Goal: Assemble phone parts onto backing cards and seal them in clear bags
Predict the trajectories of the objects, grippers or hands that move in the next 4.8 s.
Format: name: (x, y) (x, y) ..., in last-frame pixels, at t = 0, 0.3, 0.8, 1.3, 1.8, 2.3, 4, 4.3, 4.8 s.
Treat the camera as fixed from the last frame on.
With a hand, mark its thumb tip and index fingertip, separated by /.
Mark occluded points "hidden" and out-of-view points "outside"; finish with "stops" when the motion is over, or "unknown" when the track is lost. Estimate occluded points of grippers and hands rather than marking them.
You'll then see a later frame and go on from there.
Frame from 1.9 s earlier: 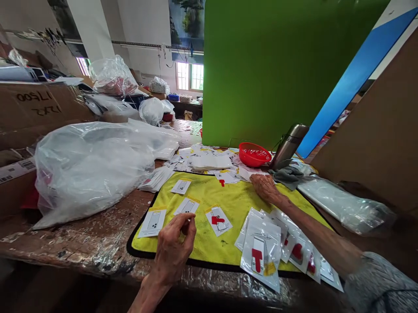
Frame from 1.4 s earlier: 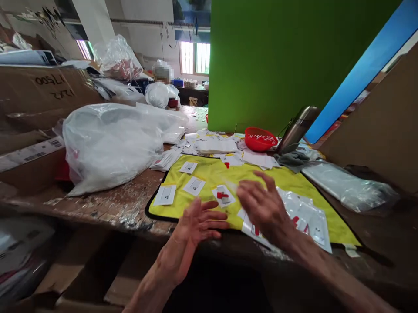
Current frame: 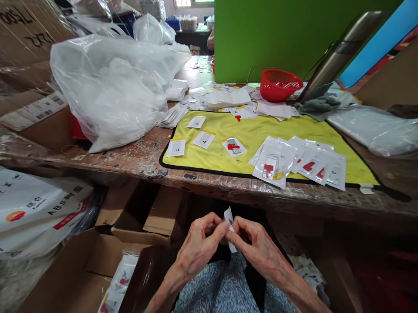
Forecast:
white-backed clear bag: (229, 228) (229, 232) (226, 228) (221, 231) (219, 230) (223, 236) (228, 236) (223, 231) (215, 222)
left hand: (231, 223)/(227, 237) (225, 226)/(223, 242) (221, 219)/(213, 212) (221, 218)/(222, 224) (214, 218)/(219, 218) (219, 223)/(221, 230) (235, 251)/(227, 228) (233, 241)/(225, 227) (227, 233)/(215, 214)
right hand: (223, 231)/(236, 245) (225, 232)/(238, 244) (229, 230)/(224, 230) (234, 239)/(220, 227) (236, 234)/(221, 227) (232, 241)/(224, 234) (222, 233)/(226, 234) (222, 229)/(223, 224) (251, 142)/(250, 149)

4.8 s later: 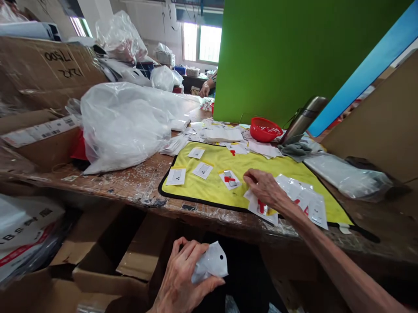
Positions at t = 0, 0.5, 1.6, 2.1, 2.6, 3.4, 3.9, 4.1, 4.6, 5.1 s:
white-backed clear bag: (212, 263) (208, 259) (221, 257) (215, 259) (213, 281) (217, 295) (216, 294) (228, 285) (260, 246) (277, 252)
backing card with red phone part: (230, 179) (228, 178) (217, 263) (211, 261) (203, 283) (207, 295) (205, 295) (219, 283) (255, 253) (274, 257)
left hand: (224, 276)/(211, 252) (218, 273)/(207, 242) (223, 280)/(217, 242) (224, 278)/(217, 243) (224, 278)/(217, 258) (224, 265)/(219, 270) (225, 264)/(217, 275) (235, 264)/(225, 274) (262, 216)/(249, 224) (283, 226)/(268, 232)
right hand: (245, 177)/(244, 183) (227, 176)/(231, 177) (221, 255)/(225, 247) (218, 251)/(231, 260) (209, 267)/(213, 272) (222, 282)/(213, 290) (219, 293)/(215, 297) (228, 286)/(232, 289) (271, 243)/(250, 239) (282, 228)/(271, 231)

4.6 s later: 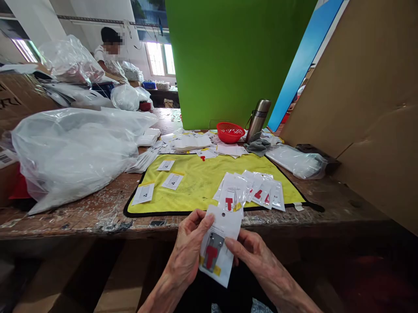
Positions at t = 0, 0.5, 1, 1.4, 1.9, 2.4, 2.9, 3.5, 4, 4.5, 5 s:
white-backed clear bag: (219, 244) (234, 246) (239, 221) (234, 190) (236, 192) hidden hidden hidden hidden hidden hidden
backing card with red phone part: (213, 252) (229, 251) (235, 226) (233, 215) (230, 205) hidden hidden hidden hidden hidden hidden
stack of bagged phone parts: (244, 190) (244, 190) (244, 190) (249, 188) (250, 190) (251, 189) (250, 188) (241, 180) (219, 179) (217, 180) (208, 171)
left hand: (216, 215)/(210, 225) (234, 219)/(228, 228) (228, 198)/(226, 201) (233, 192)/(223, 183) (234, 193)/(229, 185) (243, 185)/(239, 178) (242, 184)/(240, 179) (240, 173)/(238, 169) (218, 180)/(214, 170) (218, 173)/(219, 162) (211, 166)/(209, 162)
right hand: (227, 238)/(214, 239) (236, 222)/(231, 227) (246, 200)/(241, 207) (241, 199)/(248, 184) (243, 201)/(248, 186) (278, 196)/(280, 189) (264, 187)/(261, 187) (242, 179)/(248, 166) (216, 187)/(218, 176) (213, 183)/(214, 176) (223, 174)/(227, 166)

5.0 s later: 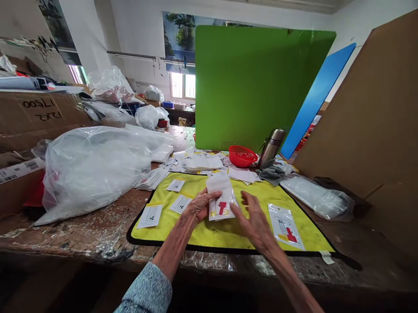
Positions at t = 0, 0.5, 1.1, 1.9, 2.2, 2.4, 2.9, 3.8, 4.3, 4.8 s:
stack of bagged phone parts: (220, 197) (216, 193) (215, 194) (227, 204) (228, 205) (229, 203) (226, 198) (170, 182) (147, 175) (152, 174)
single bagged phone part: (285, 226) (282, 224) (240, 190) hidden hidden hidden hidden hidden hidden hidden
left hand: (225, 192)/(222, 187) (212, 184)/(215, 185) (210, 181)/(218, 184) (230, 205)/(223, 191) (226, 212)/(219, 203) (226, 213)/(219, 204) (160, 185)/(165, 180) (130, 190)/(128, 175) (142, 181)/(140, 174) (143, 183)/(141, 175)
right hand: (238, 204)/(242, 194) (287, 226)/(295, 219) (249, 190)/(250, 192) (223, 213)/(227, 203) (220, 218)/(225, 210) (222, 216)/(226, 211) (220, 199)/(222, 199) unknown

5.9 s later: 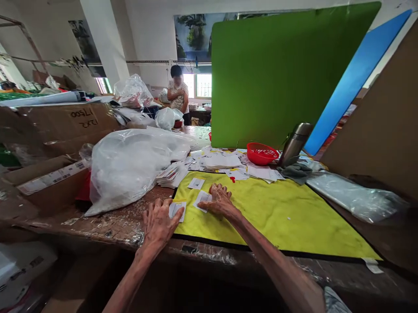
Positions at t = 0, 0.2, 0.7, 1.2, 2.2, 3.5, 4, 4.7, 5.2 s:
small screw packet with yellow strip: (176, 211) (177, 210) (177, 212) (176, 212) (223, 191) stops
small screw packet with yellow strip: (203, 201) (205, 200) (232, 202) stops
bunch of printed instruction cards: (238, 175) (238, 175) (238, 175) (237, 173) (242, 166) (238, 179) (240, 180) (216, 186) (205, 207)
left hand: (179, 208)/(172, 203) (179, 207)/(171, 201) (178, 208)/(176, 202) (178, 211)/(175, 201) (236, 167)/(234, 173) (242, 176)/(235, 171) (242, 177)/(237, 173) (221, 180)/(219, 177) (208, 198)/(203, 194)
right hand: (200, 205)/(208, 193) (208, 200)/(208, 188) (245, 187)/(242, 183) (238, 176)/(241, 175) (246, 163)/(247, 170) (245, 178)/(251, 183) (251, 181)/(256, 189) (262, 204)/(267, 211) (215, 202)/(224, 210)

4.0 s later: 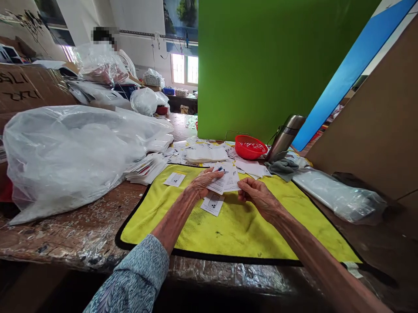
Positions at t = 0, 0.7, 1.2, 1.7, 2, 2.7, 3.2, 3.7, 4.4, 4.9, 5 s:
small screw packet with yellow strip: (205, 189) (205, 189) (205, 189) (205, 189) (205, 189) (205, 189) (205, 189) (205, 189) (203, 189) (199, 182) (202, 185)
bunch of printed instruction cards: (223, 178) (194, 186) (176, 214) (150, 212) (147, 215) (160, 222) (150, 215) (145, 213) stops
printed instruction card: hidden hidden hidden hidden hidden (198, 220) (202, 229) (204, 226) stops
printed instruction card: hidden hidden hidden hidden hidden (184, 223) (175, 228) (173, 225) (167, 216) stops
left hand: (227, 174)/(222, 169) (201, 179)/(198, 174) (181, 202)/(178, 195) (147, 202)/(146, 196) (145, 205)/(145, 199) (162, 208)/(161, 204) (148, 203)/(147, 198) (143, 204)/(142, 199) stops
right hand: (236, 181)/(241, 189) (247, 205)/(252, 214) (189, 206)/(201, 215) (183, 206)/(185, 219) (177, 213)/(181, 225) (194, 212)/(201, 228) (181, 227)/(179, 213) (179, 222)/(180, 211) (206, 190)/(211, 188) (201, 177)/(202, 176) (206, 186)/(209, 182)

